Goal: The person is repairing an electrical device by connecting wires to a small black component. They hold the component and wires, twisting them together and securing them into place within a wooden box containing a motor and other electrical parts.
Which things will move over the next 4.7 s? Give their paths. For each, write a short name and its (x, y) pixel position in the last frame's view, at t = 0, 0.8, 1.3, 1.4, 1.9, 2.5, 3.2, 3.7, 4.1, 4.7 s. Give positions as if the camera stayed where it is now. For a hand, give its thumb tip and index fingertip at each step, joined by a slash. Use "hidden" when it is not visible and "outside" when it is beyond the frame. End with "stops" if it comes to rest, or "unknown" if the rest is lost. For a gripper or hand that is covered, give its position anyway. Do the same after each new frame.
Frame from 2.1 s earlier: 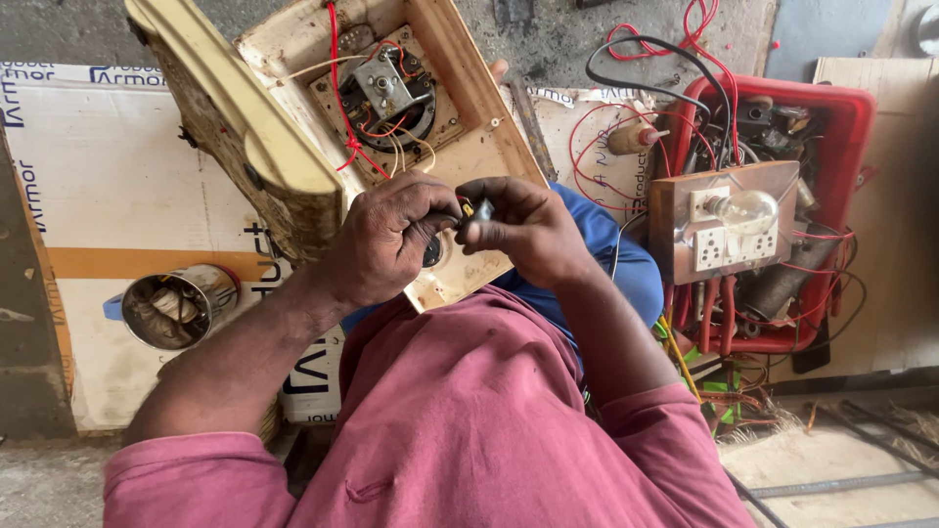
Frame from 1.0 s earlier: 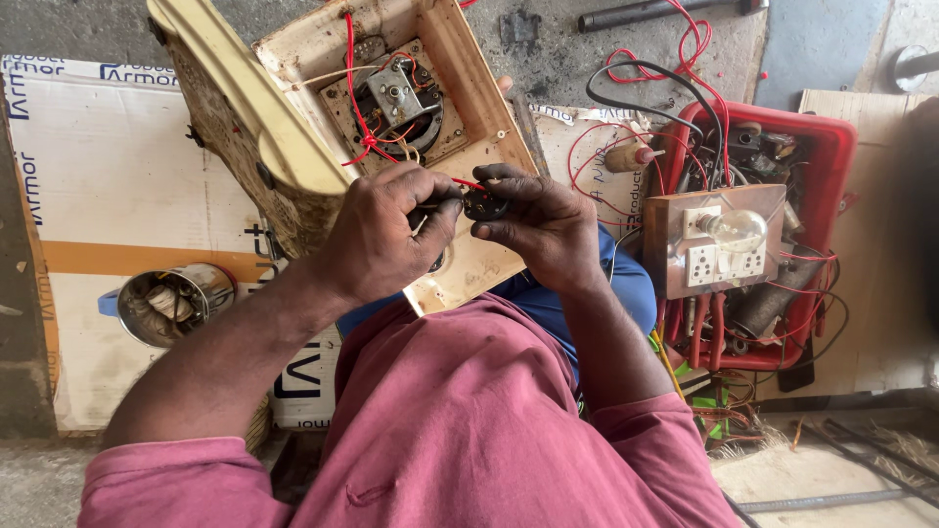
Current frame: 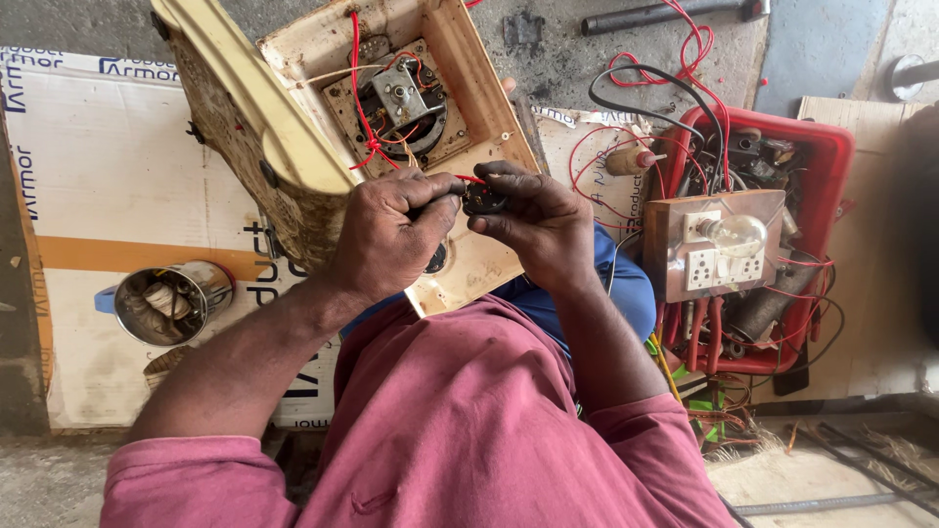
round black rotary switch with attached leads: (483, 198) (484, 205) (490, 192) (492, 190) (490, 198) (492, 193) (492, 185) (482, 183) (489, 195) (469, 211)
left hand: (451, 206)/(460, 188) (452, 205)/(468, 195) (457, 210)/(454, 194) (458, 216)/(457, 200) (472, 189)/(483, 175) (472, 178)/(474, 172) (463, 195)/(461, 181) (450, 198)/(451, 189) (470, 185)/(457, 158) (397, 259)/(416, 256)
right hand: (485, 224)/(490, 181) (489, 223)/(488, 180) (494, 212)/(496, 166) (487, 213)/(496, 167) (492, 223)/(494, 185) (501, 218)/(505, 179) (495, 208)/(508, 169) (482, 210)/(489, 178) (492, 217)/(500, 182) (489, 215)/(483, 191)

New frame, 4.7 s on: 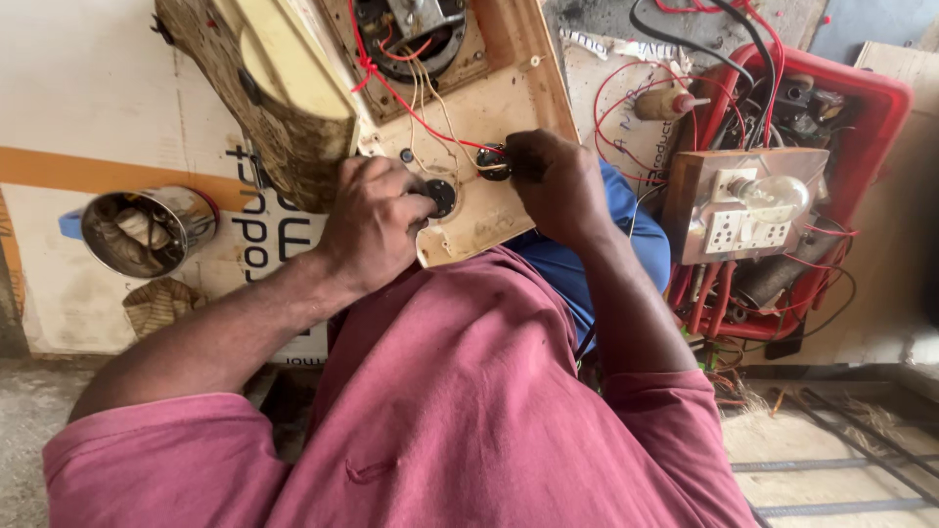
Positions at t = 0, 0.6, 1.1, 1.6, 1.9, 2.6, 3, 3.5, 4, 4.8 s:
thin beige wire: (412, 135) (412, 135) (406, 138) (407, 137) (407, 141) (419, 158) (424, 159) (425, 160) (419, 164) (414, 147)
left hand: (410, 210)/(431, 208) (452, 204)/(444, 190) (440, 188)/(433, 182) (436, 183)/(431, 184) (434, 185)/(430, 185) (434, 211)/(431, 203) (417, 211)/(435, 194) (404, 212)/(438, 195) (422, 229)/(432, 195) (436, 200)/(427, 164)
right hand: (515, 168)/(511, 139) (446, 228)/(454, 215) (432, 220)/(446, 214) (432, 233)/(440, 222) (439, 235)/(434, 218) (440, 223)/(435, 212) (446, 223)/(445, 211) (448, 242)/(433, 226) (462, 220)/(451, 206) (434, 234)/(449, 231)

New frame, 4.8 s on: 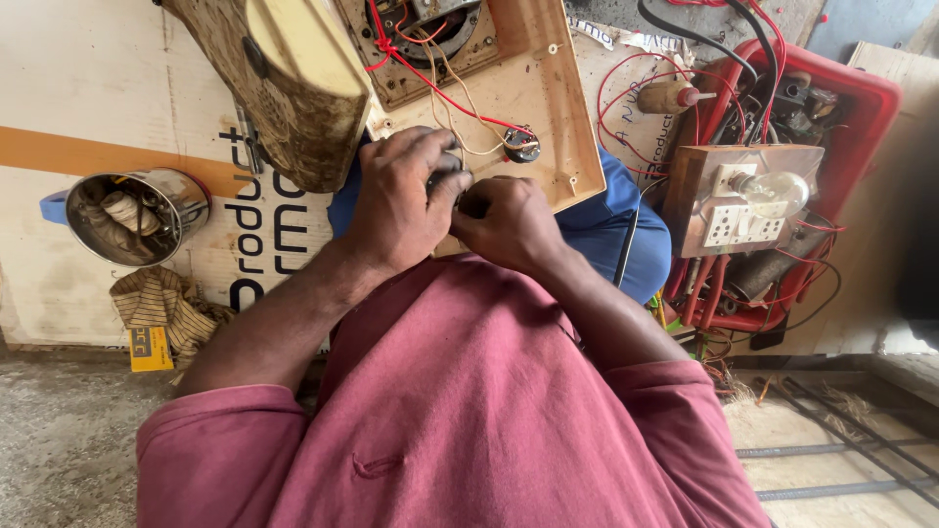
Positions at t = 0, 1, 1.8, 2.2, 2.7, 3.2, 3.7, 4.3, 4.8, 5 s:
thin beige wire: (439, 122) (429, 132) (441, 123) (446, 143) (435, 147) (438, 142) (480, 152) (464, 169) stops
left hand: (463, 177)/(456, 140) (449, 207)/(446, 159) (461, 195)/(463, 176) (472, 196)/(443, 125) (440, 200)/(440, 154) (453, 187)/(444, 154) (474, 212)/(491, 192) (490, 216)/(494, 205) (496, 206)/(490, 196) (497, 208)/(493, 198)
right hand: (453, 213)/(467, 211) (466, 221)/(456, 200) (458, 215)/(465, 187) (470, 210)/(477, 209) (453, 190)/(447, 172) (454, 210)/(456, 193) (524, 221)/(520, 217) (530, 235)/(517, 251) (602, 231)/(584, 212) (533, 219)/(526, 203)

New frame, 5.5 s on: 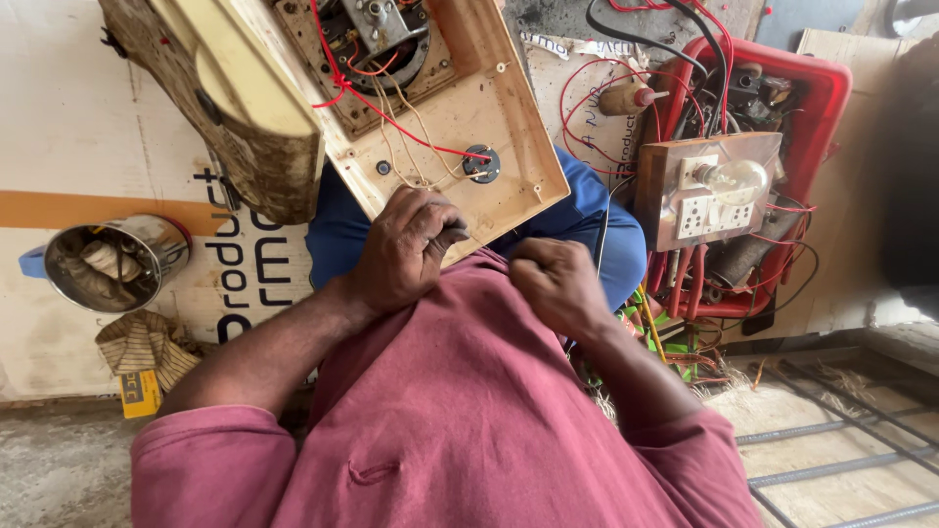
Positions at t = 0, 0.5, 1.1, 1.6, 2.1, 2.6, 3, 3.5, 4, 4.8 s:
round black rotary switch with attached leads: (480, 163) (484, 161) (559, 54) (497, 138) (490, 136) (533, 89) (514, 112) (496, 146) (506, 150) (545, 121)
thin beige wire: (415, 186) (403, 188) (424, 175) (388, 166) (385, 170) (418, 188) (431, 196) (441, 196) (445, 173) (433, 142)
left hand: (461, 229)/(453, 220) (436, 240)/(432, 225) (474, 224)/(479, 212) (432, 197)/(422, 192) (432, 206)/(423, 206) (473, 238)/(469, 230) (393, 122)/(393, 111) (438, 157)/(436, 152) (418, 155)/(410, 143) (354, 51)/(347, 42)
right hand: (524, 263)/(514, 267) (484, 193)/(472, 132) (538, 80)/(546, 24) (508, 167)/(512, 89) (496, 163)/(500, 108) (533, 115)/(544, 64) (522, 141)/(524, 72) (508, 169)/(500, 112) (514, 170)/(507, 118) (545, 148)/(551, 98)

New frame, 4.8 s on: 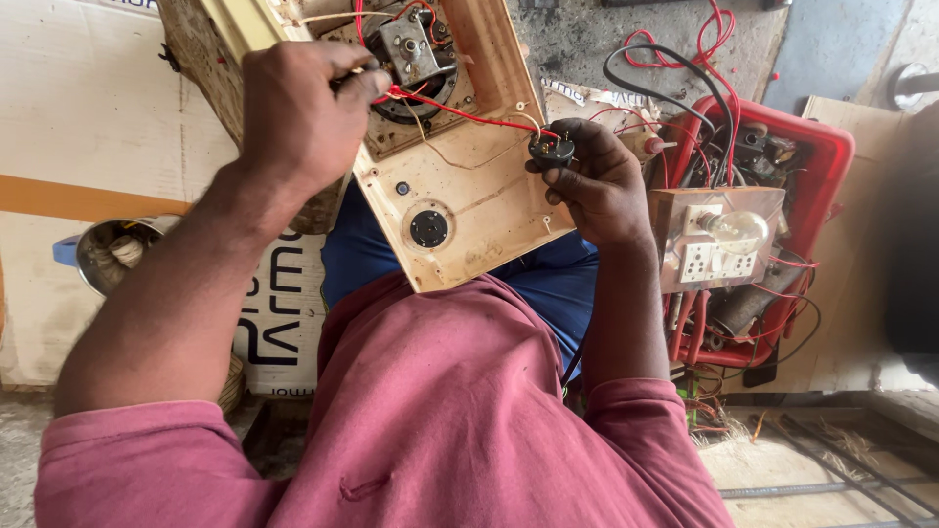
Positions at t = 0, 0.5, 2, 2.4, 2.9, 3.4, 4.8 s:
round black rotary switch with attached leads: (552, 150) (546, 151) (507, 185) stops
thin beige wire: (446, 161) (440, 159) (420, 175) (420, 175) (418, 177) (406, 164) (408, 156)
left hand: (381, 75)/(375, 67) (389, 88)/(393, 66) (469, 218)/(460, 208) (467, 221)/(458, 211) (466, 223)/(460, 213) (475, 220)/(474, 199) (474, 208)/(475, 189)
right hand: (550, 174)/(559, 129) (544, 174)/(551, 132) (508, 210)/(514, 163) (511, 213)/(519, 166) (508, 215)/(514, 167) (507, 217)/(511, 167) (505, 210)/(509, 152)

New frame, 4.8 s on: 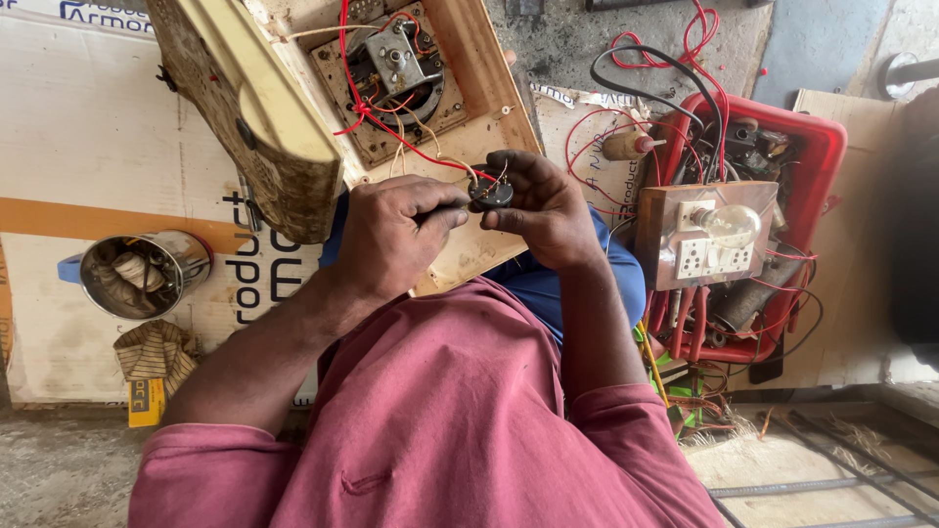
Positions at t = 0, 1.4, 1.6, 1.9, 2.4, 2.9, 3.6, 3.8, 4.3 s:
round black rotary switch with attached leads: (490, 192) (494, 177) (492, 181) (486, 192) (472, 173) (470, 174) (483, 185) stops
thin beige wire: (395, 167) (404, 154) (404, 154) (404, 156) (399, 147) (398, 148) (390, 149) (386, 157) (394, 161)
left hand: (461, 214)/(462, 196) (484, 201)/(477, 197) (482, 199)/(476, 198) (479, 210)/(472, 203) (474, 187)/(470, 173) (465, 203)/(459, 185) (457, 197)/(453, 183) (456, 192)/(452, 185) (463, 205)/(460, 197)
right hand: (495, 215)/(496, 158) (498, 210)/(510, 179) (497, 216)/(515, 167) (493, 218)/(494, 181) (484, 193)/(482, 162) (482, 191)/(476, 160) (486, 212)/(492, 156) (482, 216)/(491, 163) (484, 211)/(498, 161)

